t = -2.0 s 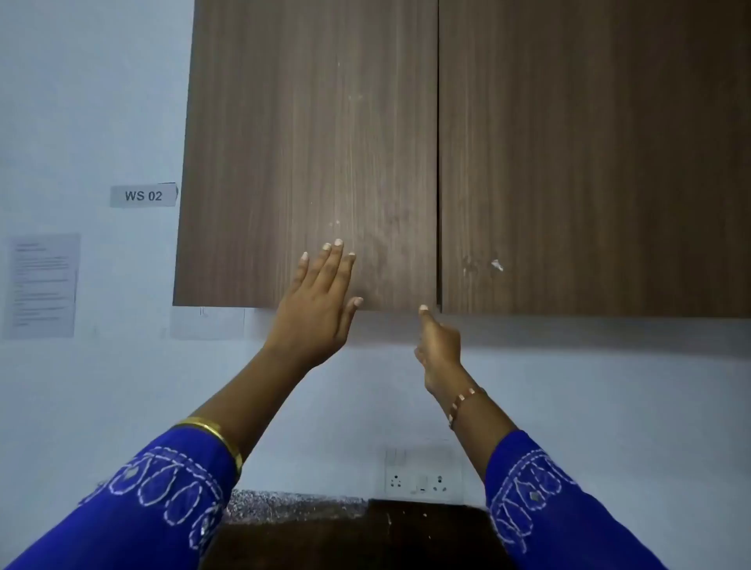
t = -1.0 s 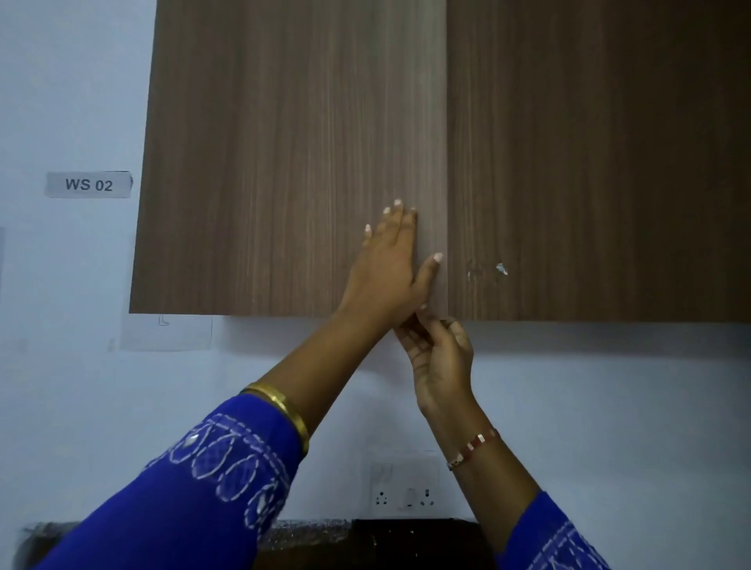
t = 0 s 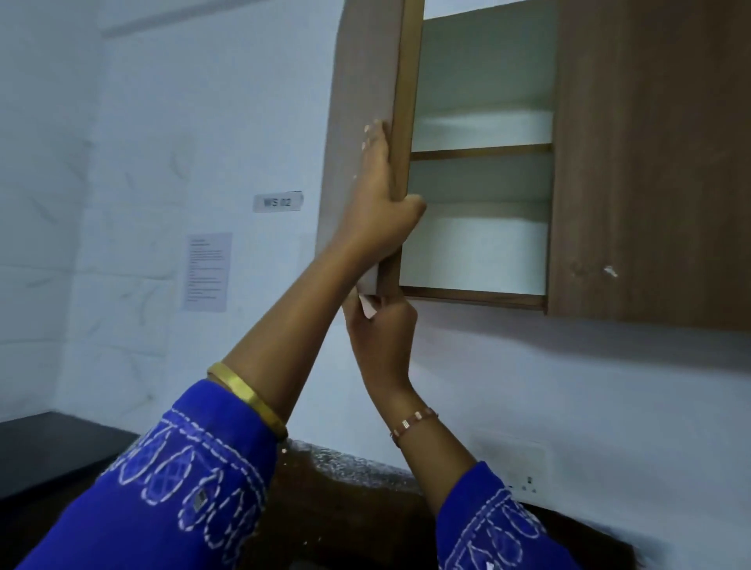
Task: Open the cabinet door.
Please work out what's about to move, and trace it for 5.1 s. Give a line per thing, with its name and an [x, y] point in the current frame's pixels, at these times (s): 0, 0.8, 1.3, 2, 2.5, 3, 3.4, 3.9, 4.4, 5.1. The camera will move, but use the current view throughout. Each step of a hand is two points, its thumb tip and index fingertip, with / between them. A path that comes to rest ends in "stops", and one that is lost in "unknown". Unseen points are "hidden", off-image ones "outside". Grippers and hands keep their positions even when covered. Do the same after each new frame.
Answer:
left wooden cabinet door: [366, 129] [174, 116] [177, 126] [381, 207] stops
right wooden cabinet door: [655, 159] [655, 159] [655, 159] [655, 159] [655, 159] [655, 159] [647, 194] outside outside outside
left hand: [417, 199]/[377, 120] [71, 173]/[65, 137] [69, 170]/[59, 119] [422, 238]/[422, 184] [562, 278]/[556, 241] [541, 276]/[534, 252] [585, 244]/[579, 232] outside outside unknown
right hand: [348, 282]/[360, 261] [140, 279]/[143, 222] [149, 279]/[158, 224] [454, 313]/[459, 256] [597, 323]/[611, 272] [586, 330]/[588, 276] [604, 316]/[612, 268] [732, 306]/outside outside unknown

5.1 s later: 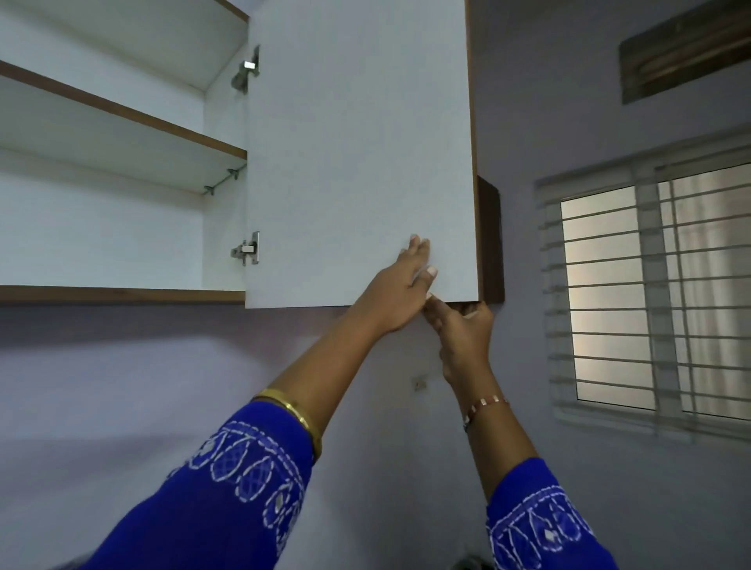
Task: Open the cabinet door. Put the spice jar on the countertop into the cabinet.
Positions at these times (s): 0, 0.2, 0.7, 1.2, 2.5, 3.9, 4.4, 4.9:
right wooden cabinet door: [361, 141] [363, 162] [355, 175] [355, 175] hidden hidden hidden hidden
left hand: [432, 266]/[425, 235] [431, 273]/[425, 237] [339, 289]/[334, 255] outside unknown
right hand: [420, 295]/[440, 271] [421, 295]/[438, 276] [329, 330]/[320, 334] outside/[33, 284] unknown

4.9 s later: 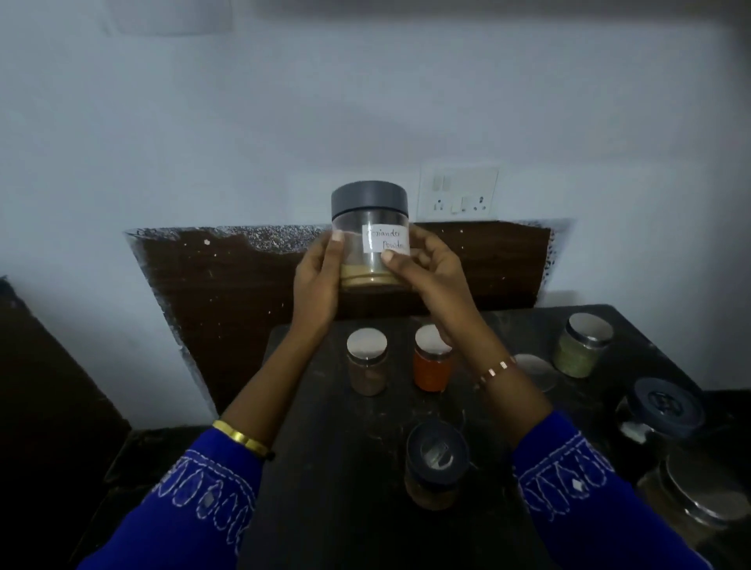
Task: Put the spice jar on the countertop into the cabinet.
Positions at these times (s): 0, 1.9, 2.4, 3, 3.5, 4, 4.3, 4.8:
grey-lidded coriander powder jar: [371, 234] outside outside stops
grey-lidded garam masala jar: [435, 465] [435, 465] [435, 465] [435, 465] [431, 464] [444, 433] [453, 382] [445, 337]
left hand: [336, 236]/[354, 238] outside outside [375, 289]/[386, 274] [392, 442]/[400, 427] [425, 429]/[427, 410] [444, 379]/[454, 372] [456, 335]/[440, 316]
right hand: [384, 258]/[399, 228] outside outside [432, 331]/[431, 314] [418, 481]/[428, 410] [430, 434]/[455, 380] [462, 360]/[475, 314] [487, 338]/[471, 329]

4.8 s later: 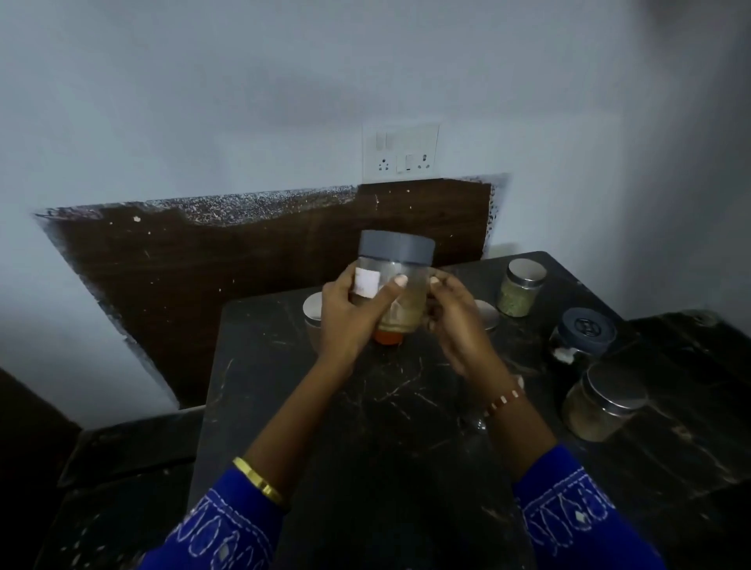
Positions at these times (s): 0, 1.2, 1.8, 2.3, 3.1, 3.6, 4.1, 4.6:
grey-lidded garam masala jar: [392, 281] outside outside outside outside outside stops
steel-lidded cloves jar: [479, 409] [479, 409] [479, 409] [479, 409] [479, 409] [479, 409] [479, 409] [490, 391]
left hand: [401, 275]/[386, 262] outside outside outside outside outside [398, 215]/[405, 192] [444, 345]/[451, 333]
right hand: [431, 279]/[417, 271] outside outside outside outside outside [450, 222]/[464, 190] [468, 404]/[499, 351]

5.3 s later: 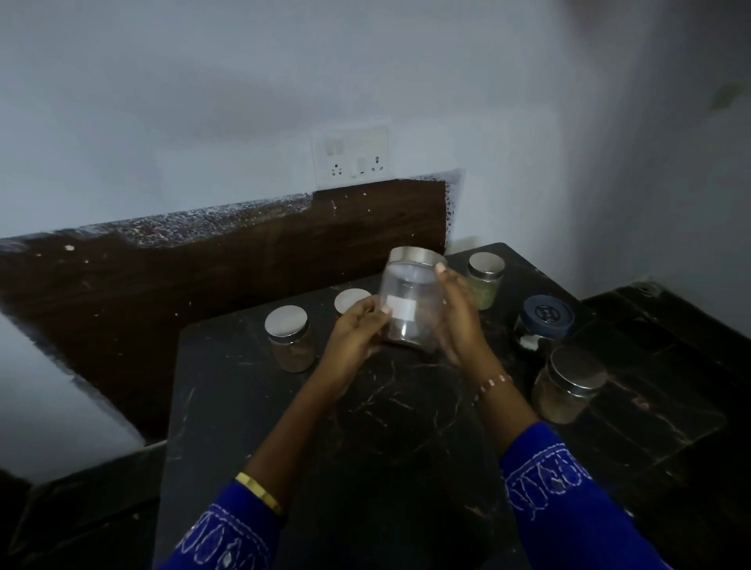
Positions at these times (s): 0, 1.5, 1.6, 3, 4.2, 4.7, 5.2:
steel-lidded cloves jar: [411, 299] [363, 154] [347, 73] outside hidden hidden hidden
left hand: [387, 310]/[391, 299] [361, 199]/[319, 150] [341, 134]/[297, 73] outside [227, 155]/[230, 132] [255, 332]/[253, 316] [261, 368]/[256, 355]
right hand: [429, 266]/[424, 270] [382, 162]/[367, 165] [375, 95]/[361, 99] outside [308, 219]/[307, 191] [292, 337]/[292, 293] [287, 345]/[291, 307]

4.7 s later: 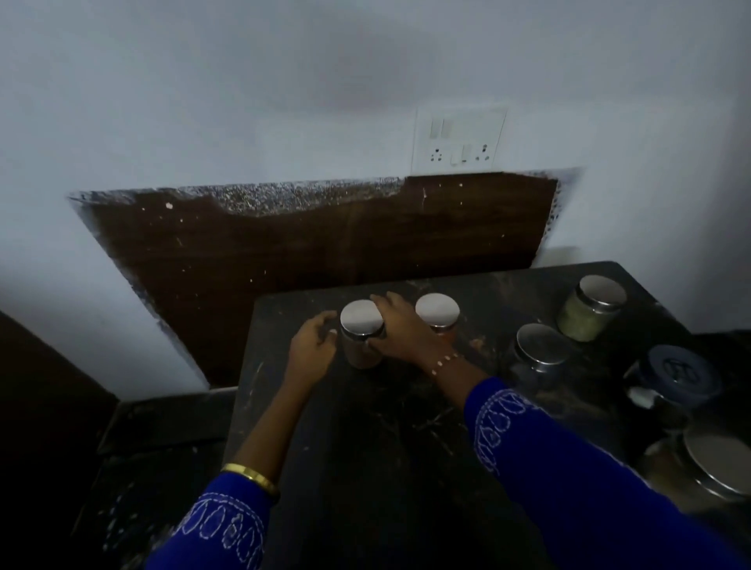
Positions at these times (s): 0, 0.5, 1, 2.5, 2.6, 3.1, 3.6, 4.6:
steel-lidded cinnamon jar: [361, 334] [359, 336] [382, 388] [442, 381] [452, 379] [590, 195] hidden outside
left hand: [332, 330]/[331, 310] [331, 366]/[326, 349] [360, 367]/[370, 359] [426, 390]/[430, 358] [434, 387]/[435, 351] [523, 220]/[517, 183] outside outside
right hand: [368, 341]/[374, 291] [359, 344]/[368, 303] [392, 360]/[401, 331] [479, 356]/[450, 348] [486, 353]/[458, 338] [572, 186]/[549, 173] outside outside

